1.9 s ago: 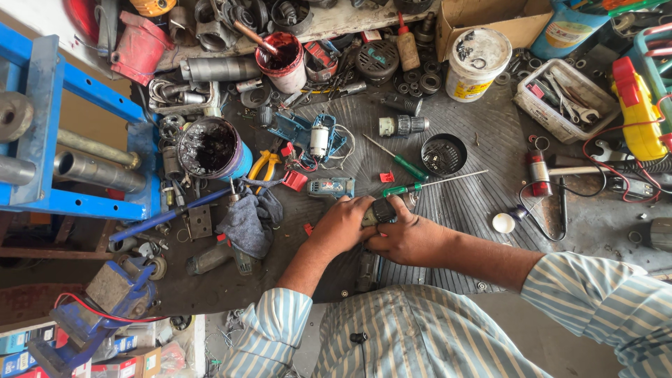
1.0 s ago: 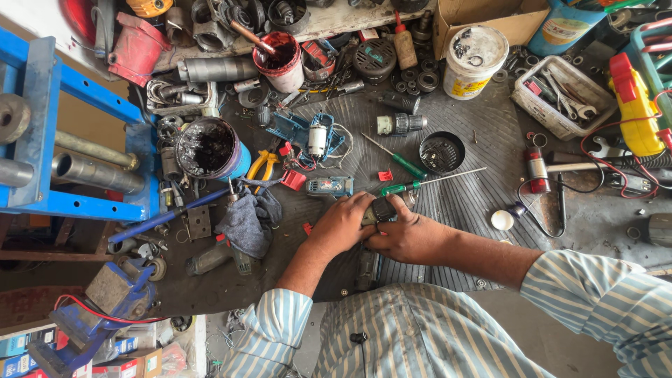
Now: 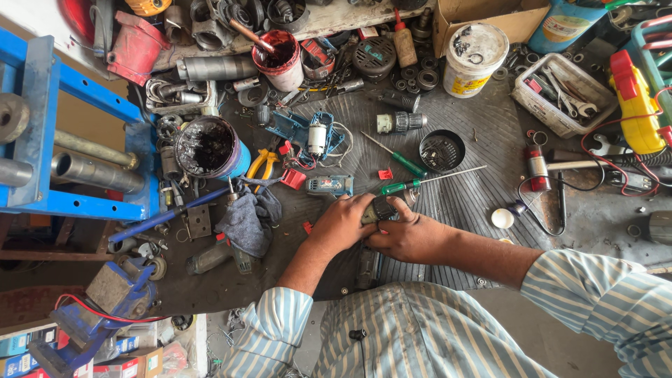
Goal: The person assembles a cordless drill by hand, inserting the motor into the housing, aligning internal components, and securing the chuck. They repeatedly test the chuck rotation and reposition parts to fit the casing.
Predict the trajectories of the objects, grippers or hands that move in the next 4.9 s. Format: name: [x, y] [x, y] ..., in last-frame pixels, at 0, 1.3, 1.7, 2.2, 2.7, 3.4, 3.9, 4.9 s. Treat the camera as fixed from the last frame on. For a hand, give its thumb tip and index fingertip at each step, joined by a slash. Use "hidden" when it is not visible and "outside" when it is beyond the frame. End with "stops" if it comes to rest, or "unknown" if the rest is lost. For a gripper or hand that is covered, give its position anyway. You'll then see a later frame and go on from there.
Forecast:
drill gearbox with chuck: [388, 206] [387, 208] [388, 206] [389, 206] [393, 203] [411, 226] [410, 231] [433, 234]
silver drill motor: hidden hidden hidden hidden [367, 214] [373, 226] [376, 228] [367, 223]
left hand: [376, 228]/[371, 197] [377, 226]/[373, 196] [377, 227]/[373, 196] [378, 227]/[374, 196] [379, 225]/[375, 196] [378, 242]/[382, 212] [385, 243]/[389, 216] [373, 239]/[382, 215]
right hand: [390, 245]/[386, 245] [385, 245]/[382, 244] [387, 248]/[385, 247] [387, 248]/[379, 243] [404, 258]/[385, 246] [403, 243]/[402, 221] [398, 248]/[405, 224] [422, 251]/[436, 231]

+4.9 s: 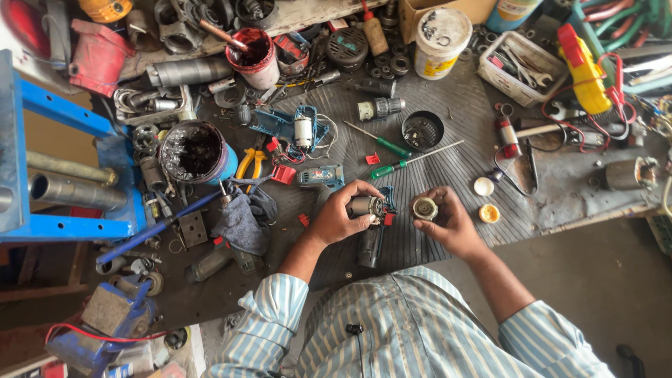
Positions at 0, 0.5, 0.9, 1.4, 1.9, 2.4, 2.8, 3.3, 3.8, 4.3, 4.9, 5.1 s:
drill gearbox with chuck: [425, 208] [409, 204] [407, 203] [412, 198] [416, 199] [421, 203] [419, 204] [417, 208] stops
left hand: [372, 220]/[377, 196] [375, 215]/[373, 194] [383, 219]/[377, 195] [378, 214]/[373, 193] [378, 211]/[371, 192] [383, 209]/[381, 189] [382, 203]/[389, 195] [388, 211]/[396, 203] [396, 214]/[401, 204] [397, 214]/[402, 206] [406, 214]/[408, 204] [405, 216]/[405, 204]
right hand: [417, 225]/[427, 205] [388, 220]/[389, 190] [390, 220]/[389, 195] [395, 216]/[389, 191] [398, 216]/[393, 190] [400, 221]/[397, 194] [402, 218]/[397, 192] [405, 222]/[401, 194] [412, 229]/[407, 192] [418, 231]/[425, 198] [413, 227]/[425, 199] [411, 227]/[423, 199]

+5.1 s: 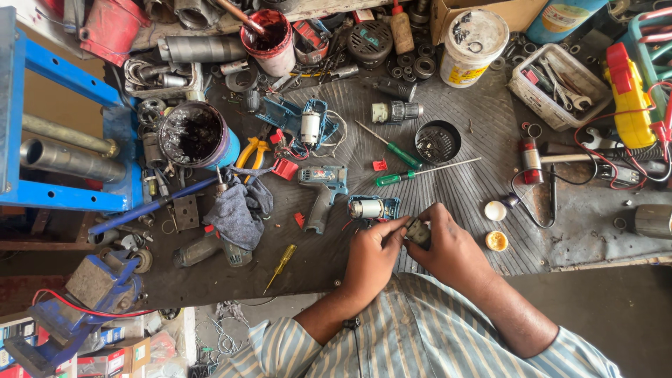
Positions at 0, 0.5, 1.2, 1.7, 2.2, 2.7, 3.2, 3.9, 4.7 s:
drill gearbox with chuck: [417, 232] [431, 227] [492, 106] stops
drill gearbox with chuck: [397, 110] [397, 110] [397, 110] [397, 110] [389, 114] [426, 208] [401, 246] [401, 262] [452, 270]
left hand: [404, 232]/[406, 220] [428, 248]/[431, 227] [385, 229]/[387, 210] [364, 221]/[363, 205] [341, 222]/[341, 207] [382, 243]/[374, 204] [392, 268]/[395, 227] [384, 267]/[392, 241] [431, 286]/[433, 246]
right hand: [410, 245]/[427, 218] [415, 245]/[432, 219] [472, 114]/[499, 91] [446, 111]/[455, 84] [389, 130]/[386, 107] [410, 226]/[421, 186] [407, 262]/[407, 228] [404, 267]/[399, 243] [435, 284]/[441, 248]

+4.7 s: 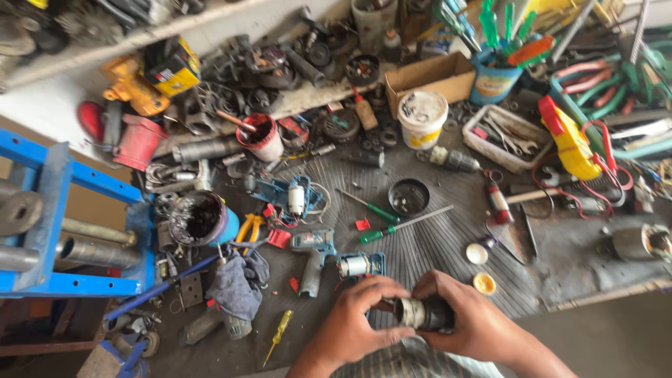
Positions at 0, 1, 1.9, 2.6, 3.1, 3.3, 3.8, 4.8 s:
drill gearbox with chuck: [423, 314] [420, 290] [415, 281] [414, 291] [410, 291] [410, 291] [413, 294] [400, 295]
silver drill motor: [354, 266] [354, 266] [357, 266] [377, 289] stops
left hand: [411, 334]/[406, 293] [398, 299]/[390, 277] [356, 281]/[356, 256] [379, 304]/[379, 276] [383, 302]/[382, 276] [385, 301]/[385, 276] [386, 304]/[386, 278] [369, 290]/[376, 279]
right hand: [420, 334]/[418, 295] [422, 307]/[415, 279] [409, 300]/[406, 272] [405, 309]/[402, 278] [403, 308]/[402, 278] [404, 307]/[401, 278] [405, 311]/[402, 281] [394, 309]/[396, 279]

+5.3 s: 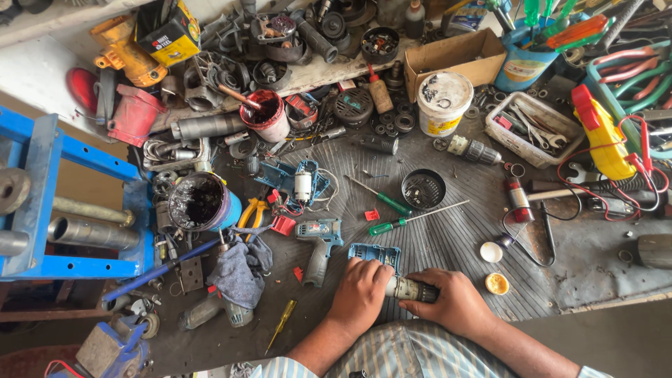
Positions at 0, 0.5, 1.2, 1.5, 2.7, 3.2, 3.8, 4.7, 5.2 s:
drill gearbox with chuck: [416, 291] [415, 291] [416, 293] [418, 287] [401, 261] [401, 259] [400, 255] [390, 251] [389, 254]
silver drill motor: [390, 286] [390, 287] [393, 292] [390, 283] [369, 256] [368, 255] [373, 271] [376, 283] [376, 282]
open drill housing half with red trigger: [378, 255] [378, 255] [378, 255] [378, 255] [378, 255] [378, 255] [389, 293] [395, 302] [399, 300]
left hand: [383, 281]/[389, 271] [384, 279]/[388, 275] [387, 283]/[390, 275] [383, 289]/[392, 262] [371, 270]/[366, 239] [366, 264]/[362, 238] [376, 285]/[364, 260] [374, 305]/[365, 260] [384, 305]/[364, 265]
right hand: [404, 309]/[407, 278] [404, 308]/[409, 283] [404, 311]/[408, 297] [406, 305]/[413, 286] [403, 286]/[403, 243] [408, 275]/[411, 243] [380, 322]/[412, 267] [395, 309]/[416, 266] [395, 233]/[410, 211]

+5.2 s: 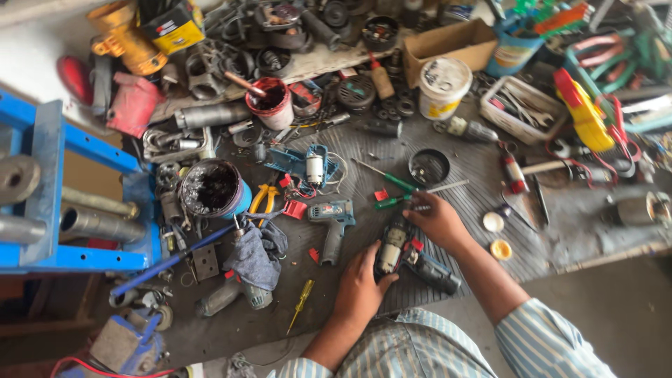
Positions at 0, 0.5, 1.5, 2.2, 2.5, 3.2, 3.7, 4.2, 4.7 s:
left hand: [397, 278]/[376, 242] [397, 288]/[370, 241] [396, 291]/[381, 245] [396, 290]/[377, 244] [397, 291]/[376, 244] stops
right hand: [403, 211]/[413, 191] [395, 227]/[412, 203] [391, 230]/[401, 202] [388, 231]/[398, 200] [394, 236]/[400, 202] [395, 247]/[398, 202] [399, 240]/[397, 203] [402, 240]/[399, 202] [411, 280]/[413, 239]

